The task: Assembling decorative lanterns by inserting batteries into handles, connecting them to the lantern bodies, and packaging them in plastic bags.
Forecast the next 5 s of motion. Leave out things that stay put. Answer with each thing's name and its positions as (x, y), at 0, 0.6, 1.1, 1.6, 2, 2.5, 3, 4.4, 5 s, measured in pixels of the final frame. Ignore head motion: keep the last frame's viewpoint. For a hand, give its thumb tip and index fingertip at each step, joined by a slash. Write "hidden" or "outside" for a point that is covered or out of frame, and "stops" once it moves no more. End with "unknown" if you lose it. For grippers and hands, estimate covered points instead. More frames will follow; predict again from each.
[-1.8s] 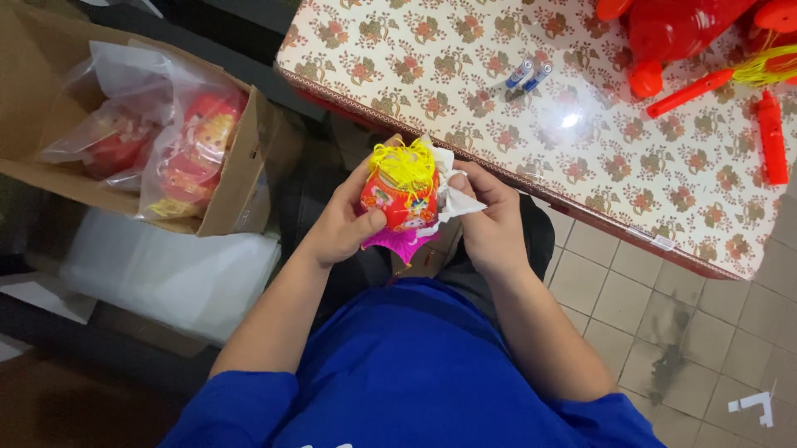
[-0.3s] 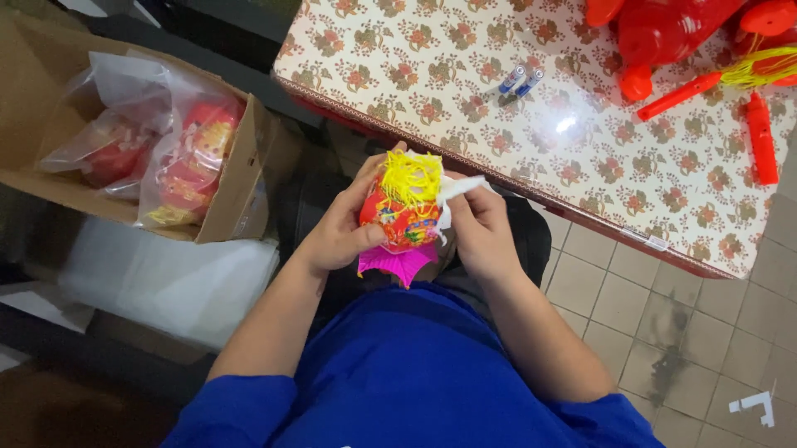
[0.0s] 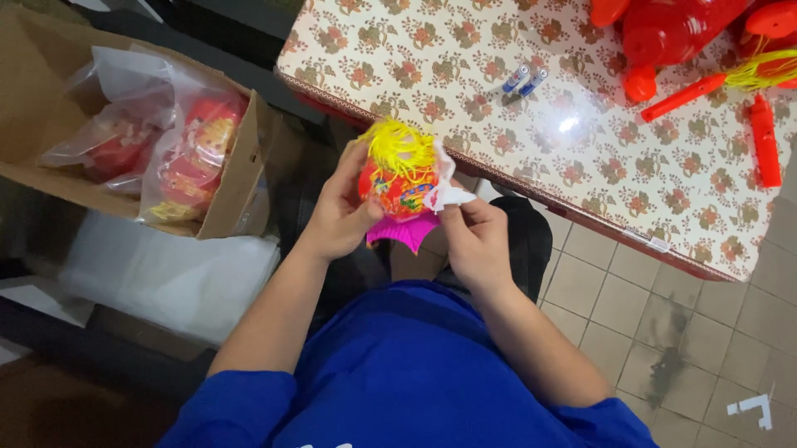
small red lantern with pink top, yellow tassel and handle: (401, 187) (398, 195) (402, 204) (403, 218) (412, 187) (395, 184) (404, 205) (408, 198) (411, 213)
white tissue: (447, 187) (445, 210) (443, 190) (448, 197) (452, 191) (435, 186) (439, 189) (448, 213) (449, 183)
left hand: (388, 211)/(381, 141) (385, 243)/(385, 154) (374, 223)/(389, 162) (365, 226)/(405, 165) (375, 183)/(389, 142) (396, 216)/(383, 146) (395, 244)/(397, 146) (399, 224)/(381, 131) (391, 232)/(395, 140)
right hand: (442, 199)/(426, 203) (423, 207)/(412, 199) (447, 203)/(441, 165) (441, 200)/(420, 189) (453, 202)/(434, 206) (444, 210)/(438, 183) (457, 207)/(441, 171) (435, 211)/(433, 176) (460, 203)/(441, 182)

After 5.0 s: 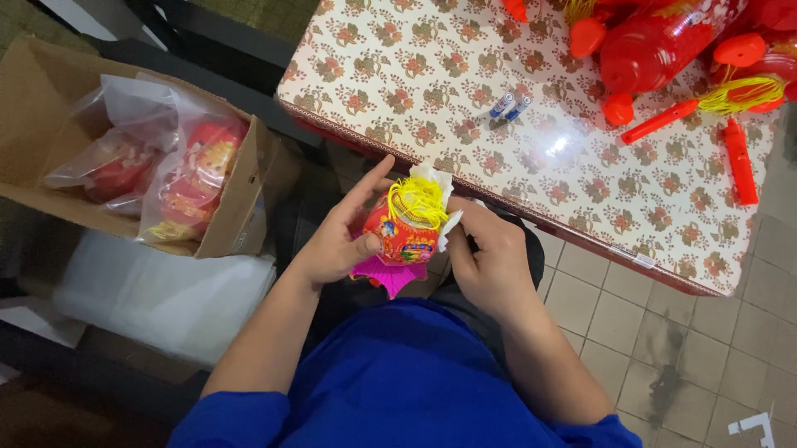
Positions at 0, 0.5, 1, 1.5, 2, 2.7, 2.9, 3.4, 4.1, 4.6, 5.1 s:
small red lantern with pink top, yellow tassel and handle: (403, 230) (395, 208) (395, 210) (398, 208) (396, 208) (389, 213) (391, 219) (384, 216) (395, 240) (411, 232) (422, 115)
white tissue: (440, 202) (435, 206) (425, 210) (424, 222) (429, 207) (422, 206) (424, 206) (418, 223) (431, 194) (476, 183) (568, 132)
left hand: (384, 249)/(388, 161) (377, 232)/(373, 155) (411, 256)/(386, 160) (386, 230)/(379, 164) (365, 214)/(379, 160) (359, 222)/(377, 150) (389, 249)/(381, 153) (376, 235)/(373, 156) (382, 266)/(398, 169) (406, 264)/(411, 166) (350, 108)/(443, 90)
right hand: (451, 221)/(432, 201) (437, 228)/(438, 219) (439, 213)/(438, 197) (441, 213)/(430, 187) (441, 223)/(434, 177) (434, 220)/(426, 184) (427, 208)/(414, 175) (422, 235)/(405, 197) (426, 205)/(414, 197) (480, 183)/(479, 181) (511, 249)/(513, 161)

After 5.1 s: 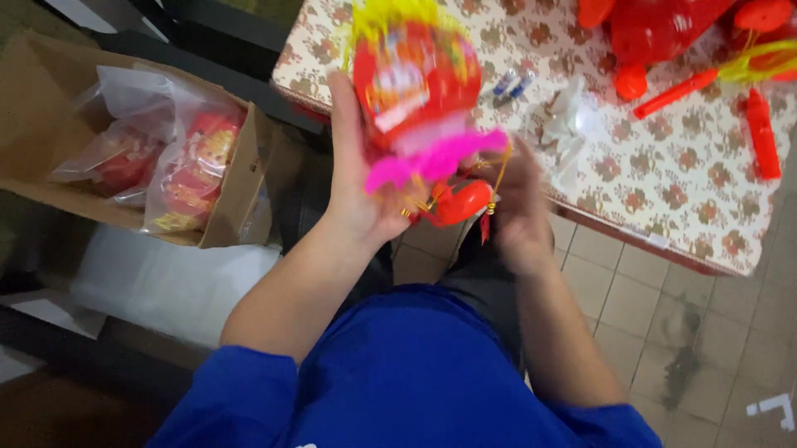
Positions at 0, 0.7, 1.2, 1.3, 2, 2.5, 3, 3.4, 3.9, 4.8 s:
small red lantern with pink top, yellow tassel and handle: (417, 93) (368, 33) (370, 45) (369, 43) (367, 53) stops
clear plastic bag: hidden hidden hidden hidden hidden hidden hidden hidden (168, 284) (136, 291)
left hand: (335, 86)/(434, 64) (346, 28)/(343, 18) (370, 34)/(322, 17) (372, 37)/(315, 14) (304, 224)/(280, 187) (215, 294)/(206, 284) (237, 308)/(233, 300) (245, 308)/(239, 296) (252, 293)/(246, 285) (174, 351)/(169, 379)
right hand: (512, 231)/(514, 139) (513, 147)/(516, 112) (520, 142)/(525, 111) (520, 143)/(526, 110) (456, 149)/(448, 126) (289, 270)/(275, 239) (254, 237)/(253, 235) (271, 230)/(266, 227) (253, 242)/(256, 237) (232, 311)/(213, 293)

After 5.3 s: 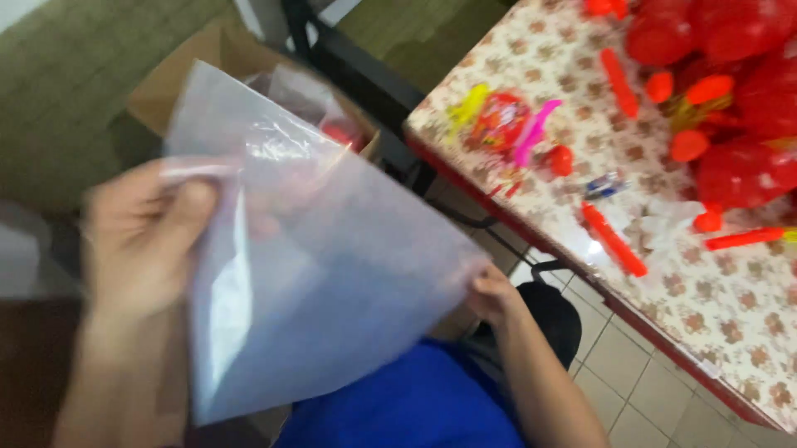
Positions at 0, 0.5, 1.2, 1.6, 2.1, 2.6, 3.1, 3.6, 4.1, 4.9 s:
small red lantern with pink top, yellow tassel and handle: (501, 122) (501, 122) (501, 122) (501, 122) (501, 122) (501, 122) (501, 122) (500, 134) (474, 210) (498, 208)
clear plastic bag: (318, 249) (494, 293) (499, 318) (482, 315) (459, 277) (403, 279) (410, 245) (414, 221) (440, 256) (443, 198)
left hand: (203, 193)/(227, 171) (400, 221)/(400, 219) (513, 329)/(493, 252) (470, 292)/(454, 224) (414, 243)/(428, 203) (428, 291)/(459, 251) (414, 200)/(409, 185) (422, 156)/(415, 163) (462, 173)/(459, 185) (534, 184)/(538, 198)
right hand: (473, 285)/(458, 269) (618, 340)/(592, 335) (498, 273)/(505, 284) (454, 270)/(475, 264) (526, 265)/(519, 243) (468, 252)/(470, 242) (508, 171)/(553, 90) (516, 176)/(537, 122) (519, 225)/(506, 194) (513, 226)/(567, 174)

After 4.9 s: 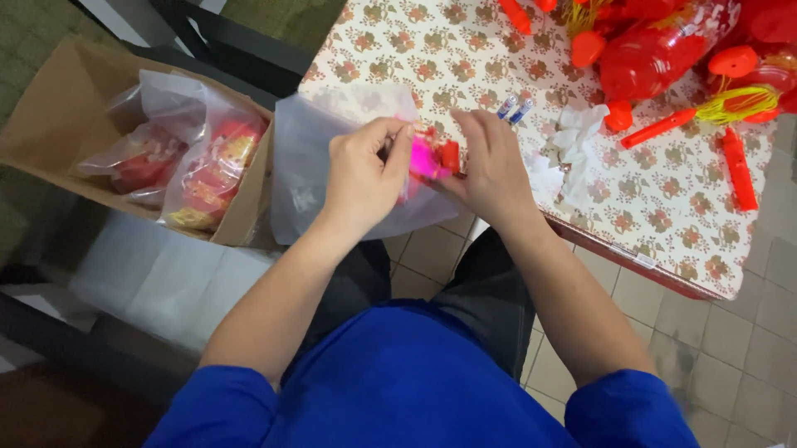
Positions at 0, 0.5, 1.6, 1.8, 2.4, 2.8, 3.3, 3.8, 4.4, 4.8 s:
small red lantern with pink top, yellow tassel and handle: (411, 164) (392, 180) (323, 250) (319, 247) (293, 238) (302, 222) (325, 224) (360, 226) (359, 259) (333, 233)
clear plastic bag: (342, 168) (349, 151) (311, 226) (312, 224) (316, 237) (328, 225) (346, 242) (396, 237) (422, 243) (370, 186)
left hand: (407, 131)/(416, 144) (396, 105)/(409, 117) (293, 212)/(307, 221) (285, 216)/(302, 221) (354, 249)/(357, 242) (330, 221)/(334, 217) (329, 221)/(336, 220) (292, 284)/(324, 276) (351, 248)/(325, 261) (280, 251)/(273, 186)
right hand: (417, 179)/(453, 112) (415, 167)/(430, 132) (380, 304)/(378, 252) (378, 282)/(369, 272) (359, 260)/(361, 269) (341, 267)/(337, 257) (403, 221)/(381, 190) (480, 209)/(463, 157) (516, 318)/(496, 204) (400, 237)/(393, 182)

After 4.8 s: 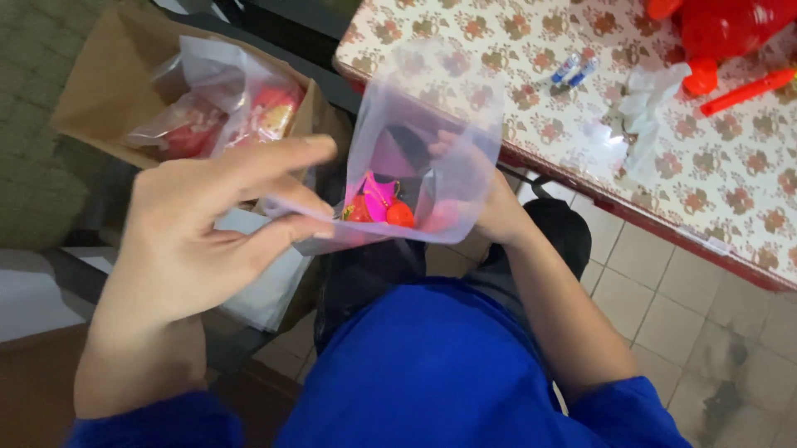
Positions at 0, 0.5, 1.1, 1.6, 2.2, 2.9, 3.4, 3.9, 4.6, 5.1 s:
small red lantern with pink top, yellow tassel and handle: (376, 205) (360, 195) (411, 228) (397, 239) (357, 241) (372, 240) (366, 256) (383, 261) (372, 211) (194, 130)
clear plastic bag: (417, 156) (331, 131) (407, 154) (418, 150) (371, 197) (370, 223) (370, 238) (383, 243) (365, 195) (156, 112)
left hand: (326, 222)/(321, 152) (173, 124)/(62, 49) (356, 180)/(371, 195) (331, 182)/(345, 218) (319, 229)/(324, 232) (341, 240)/(335, 236) (300, 227)/(322, 228) (368, 303)/(340, 231) (343, 228)/(317, 220) (121, 179)/outside
right hand: (443, 212)/(437, 152) (442, 154)/(442, 156) (509, 180)/(504, 169) (531, 191)/(499, 222) (443, 231)/(434, 234) (417, 237)/(414, 237) (449, 232)/(432, 231) (417, 299)/(404, 248) (398, 224)/(402, 208) (221, 83)/(219, 75)

